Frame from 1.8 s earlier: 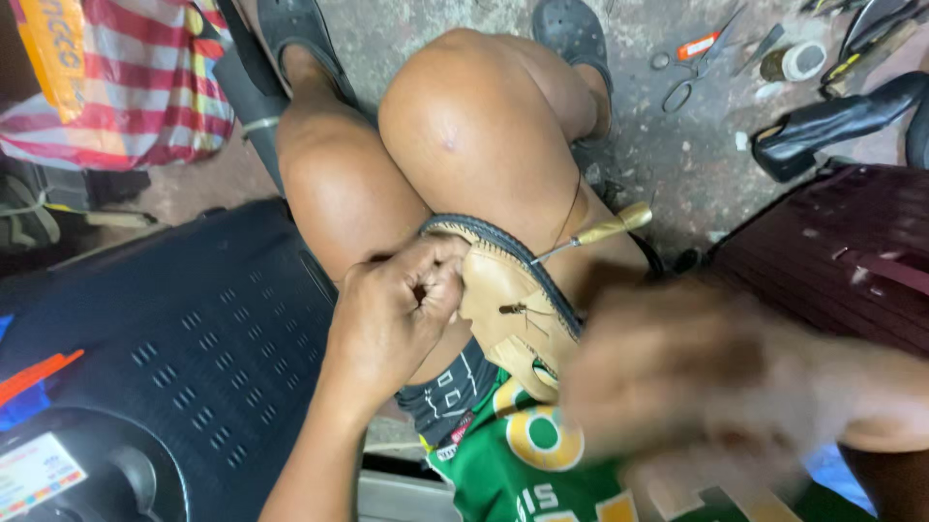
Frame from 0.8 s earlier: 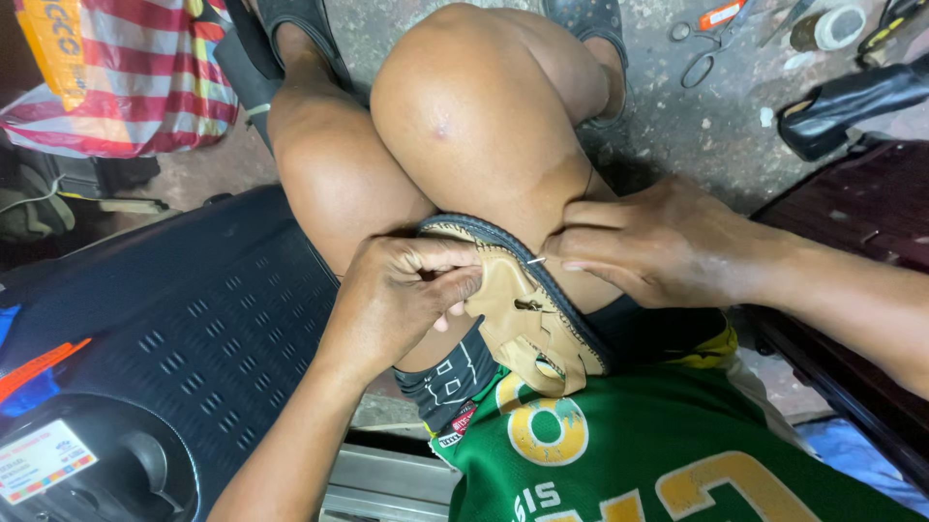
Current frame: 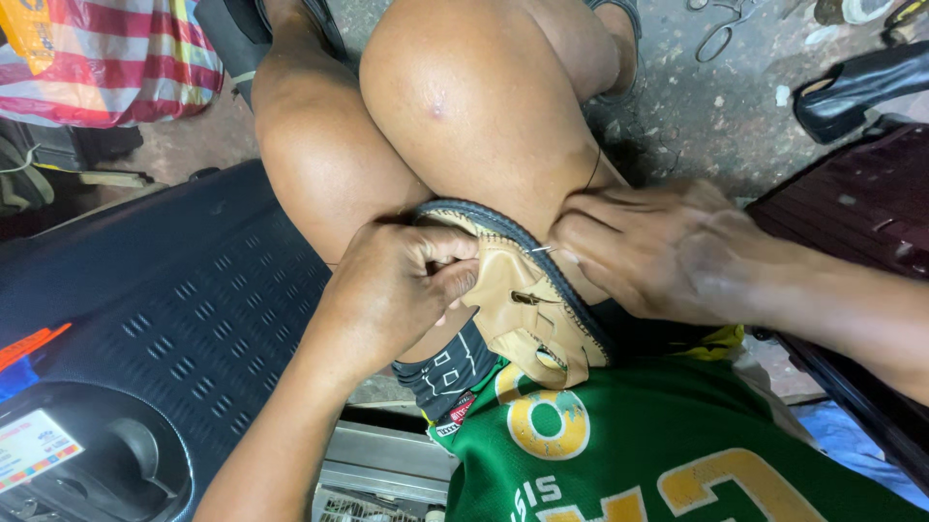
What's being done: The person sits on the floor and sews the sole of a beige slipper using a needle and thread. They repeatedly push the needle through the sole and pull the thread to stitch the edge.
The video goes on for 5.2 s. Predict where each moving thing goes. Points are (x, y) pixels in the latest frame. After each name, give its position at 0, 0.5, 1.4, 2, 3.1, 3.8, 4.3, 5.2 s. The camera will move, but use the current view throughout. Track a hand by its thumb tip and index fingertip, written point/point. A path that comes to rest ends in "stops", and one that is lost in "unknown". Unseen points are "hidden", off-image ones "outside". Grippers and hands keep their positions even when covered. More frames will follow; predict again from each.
beige slipper with black sole: (525, 293) (529, 286) (555, 311) (559, 324) (520, 257) (510, 279) stops
wooden-handled stitching awl: (547, 248) (571, 226) (603, 221) (671, 217) (576, 256) (585, 241) (584, 238) (585, 226)
thin black thread: (595, 165) (596, 171) (579, 223) (590, 262) (568, 251) (541, 237) (381, 248) (432, 254)
left hand: (479, 268)/(481, 258) (480, 256)/(481, 255) (556, 248)/(546, 238) (571, 282)/(569, 192) (581, 281)/(514, 145) (443, 277)/(384, 303) (331, 237)/(304, 251) (339, 261)/(365, 305)
right hand: (581, 263)/(565, 243) (568, 248)/(637, 211) (602, 268)/(665, 220) (624, 264)/(629, 254) (608, 240)/(583, 198) (527, 278)/(530, 200) (529, 277)/(522, 196) (580, 296)/(578, 206)

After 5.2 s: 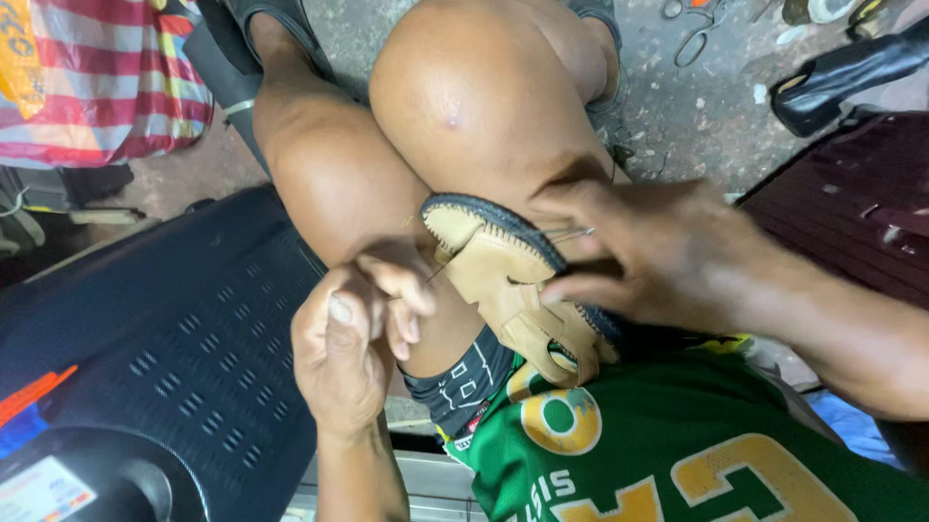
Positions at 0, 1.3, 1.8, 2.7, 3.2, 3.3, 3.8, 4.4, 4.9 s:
wooden-handled stitching awl: (584, 232) (641, 210) (552, 240) (530, 239) (519, 239) (516, 238) (579, 218) (523, 254) (519, 259)
thin black thread: (438, 270) (344, 277) stops
left hand: (349, 283)/(376, 326) (460, 260)/(457, 238) (496, 260)/(492, 272) (500, 269)/(495, 271) (494, 256)/(493, 260) (490, 259)/(490, 268) (498, 283)/(492, 273) (501, 280)/(495, 269) (494, 277)/(483, 268)
right hand: (585, 300)/(574, 212) (640, 158)/(605, 180) (586, 255)/(549, 233) (594, 276)/(544, 237) (578, 264)/(558, 232) (570, 259)/(531, 235) (550, 252)/(527, 252) (544, 254)/(516, 245) (550, 258)/(525, 252)

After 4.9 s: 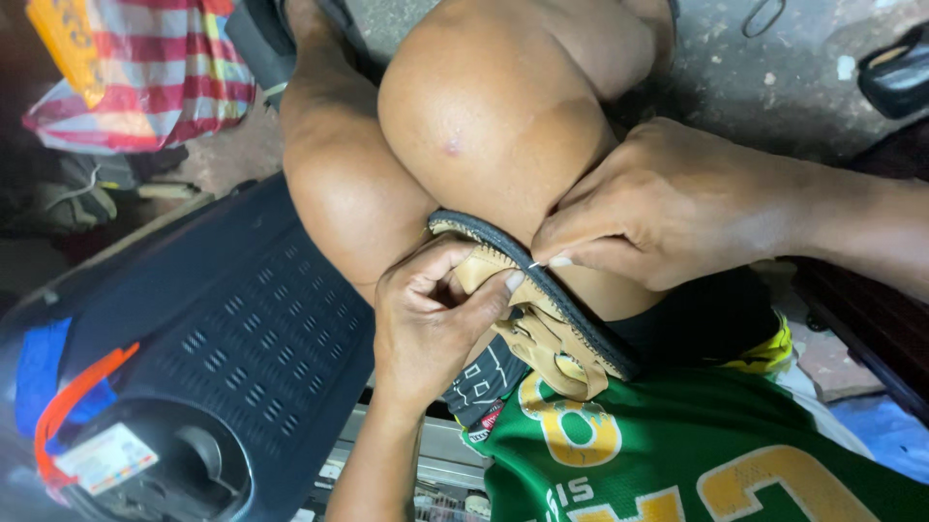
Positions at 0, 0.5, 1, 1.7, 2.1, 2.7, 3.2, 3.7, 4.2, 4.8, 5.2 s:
wooden-handled stitching awl: (540, 264) hidden hidden (611, 211) (626, 212) (618, 215) (575, 252) (564, 255) (550, 247) (601, 209) (613, 204)
thin black thread: (365, 281) (365, 281) (365, 281) (398, 269) (447, 280) (488, 240) hidden hidden hidden (582, 220) (574, 212)
left hand: (516, 279)/(504, 269) (524, 283)/(520, 276) (522, 272)/(519, 270) (365, 302)/(335, 271) (414, 284)/(410, 287) (481, 248)/(483, 224) (497, 273)/(502, 251) (498, 279)/(509, 262) (495, 276)/(494, 266) (493, 253)/(488, 240) (534, 287)/(510, 260)
right hand: (572, 265)/(547, 256) (610, 266)/(573, 255) (571, 270)/(556, 239) (581, 242)/(574, 234) (612, 242)/(570, 229) (590, 245)/(565, 231) (596, 263)/(565, 257) (587, 269)/(568, 248) (607, 246)/(608, 234) (571, 251)/(634, 190) (619, 228)/(690, 179)

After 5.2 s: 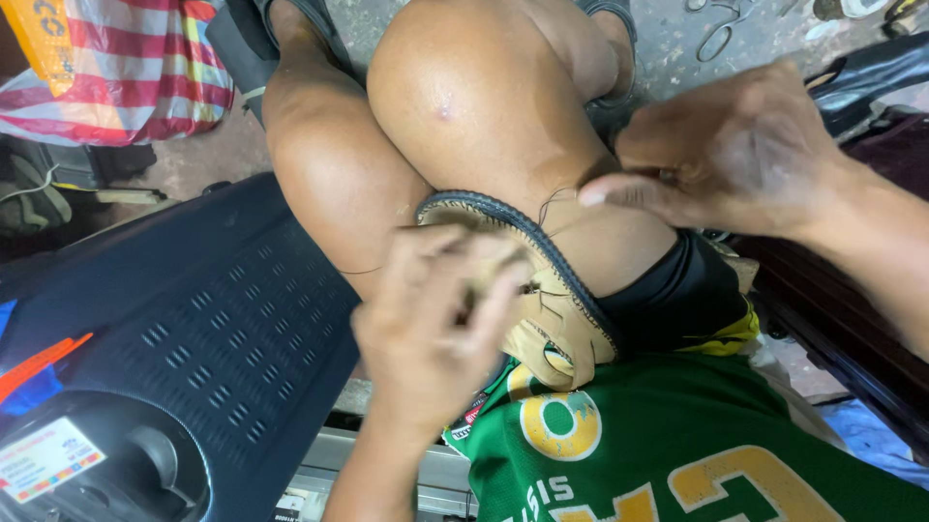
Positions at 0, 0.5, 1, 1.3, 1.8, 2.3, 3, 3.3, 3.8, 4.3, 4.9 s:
beige slipper with black sole: (540, 290) (562, 309) (537, 294) (548, 304) (563, 322) (536, 260) (563, 327) (544, 304) (563, 329) (534, 252) (520, 280)
wooden-handled stitching awl: (591, 192) (603, 187) (629, 205) (648, 218) hidden hidden (668, 229) (685, 186) hidden hidden (630, 214)
thin black thread: (555, 200) (565, 207) (511, 227) (584, 246) (579, 270) (574, 193) (585, 250) (578, 222) (585, 269) (574, 191) (571, 227)
left hand: (519, 266)/(495, 237) (561, 229)/(544, 209) (503, 224)/(497, 206) (520, 259)/(527, 186) (584, 273)/(520, 139) (587, 277)/(510, 130) (580, 267)/(535, 173) (543, 242)/(497, 170) (591, 270)/(522, 148) (596, 268)/(501, 126) (459, 259)/(433, 198)
right hand: (598, 214)/(660, 169) (588, 226)/(633, 196) (564, 268)/(550, 210) (629, 256)/(631, 243) (584, 194)/(590, 191) unknown

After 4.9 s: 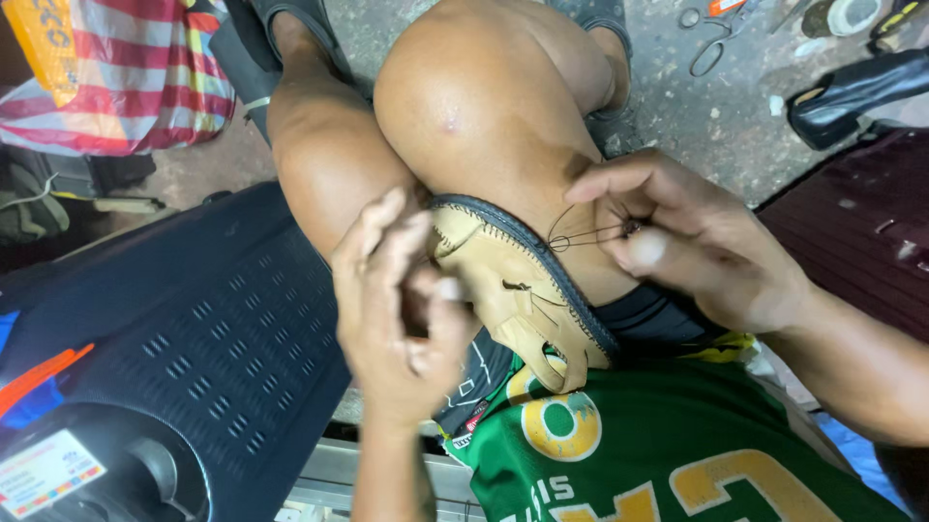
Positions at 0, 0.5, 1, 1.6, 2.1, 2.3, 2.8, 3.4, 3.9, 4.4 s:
wooden-handled stitching awl: (630, 226) (587, 232) (604, 242) (566, 239) (552, 240) (542, 236) (586, 236) (557, 156) (599, 224) (634, 225)
thin black thread: (572, 238) (396, 255) (562, 230) (431, 265) (438, 233) (433, 237) (421, 248) (458, 233) (575, 170) (575, 170)
left hand: (462, 270)/(437, 210) (351, 266)/(320, 324) (445, 267)/(416, 232) (417, 247)/(397, 285) (457, 250)/(433, 236) (473, 255)/(416, 256) (461, 237)/(404, 261) (453, 233)/(413, 259) (512, 266)/(507, 277) (502, 261)/(494, 272)
right hand: (598, 266)/(563, 209) (537, 271)/(532, 203) (579, 312)/(558, 171) (530, 283)/(534, 201) (513, 282)/(519, 207) (512, 283)/(517, 212) (553, 271)/(575, 240) (539, 187)/(560, 216) (579, 245)/(566, 239) (605, 233)/(573, 205)

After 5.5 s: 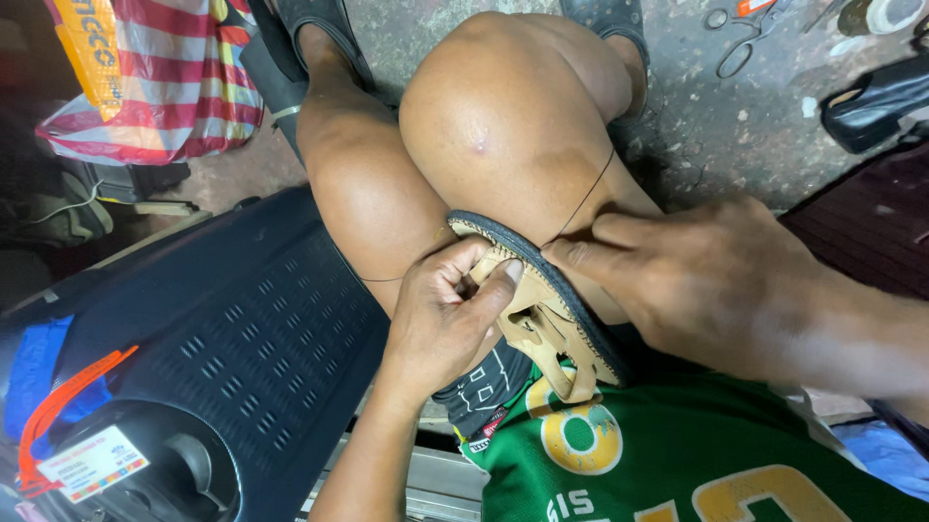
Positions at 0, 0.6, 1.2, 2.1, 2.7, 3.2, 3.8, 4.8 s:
wooden-handled stitching awl: hidden hidden (550, 253) (539, 268) (578, 247) (611, 229) (617, 192) (607, 238)
thin black thread: (586, 194) (586, 194) (586, 194) (586, 194) (586, 194) (429, 293) (444, 285) hidden
left hand: (517, 268)/(515, 288) (515, 264)/(514, 288) (518, 289)/(508, 276) (513, 285)/(507, 268) (519, 281)/(517, 274) (355, 296)/(377, 298) (465, 279)/(443, 258) (491, 264)/(500, 250)
right hand: (632, 277)/(559, 244) (594, 281)/(565, 248) (572, 258)/(538, 250) (577, 272)/(543, 266) (560, 271)/(554, 255) (592, 255)/(576, 244) (599, 222)/(579, 208) (582, 262)/(566, 247)

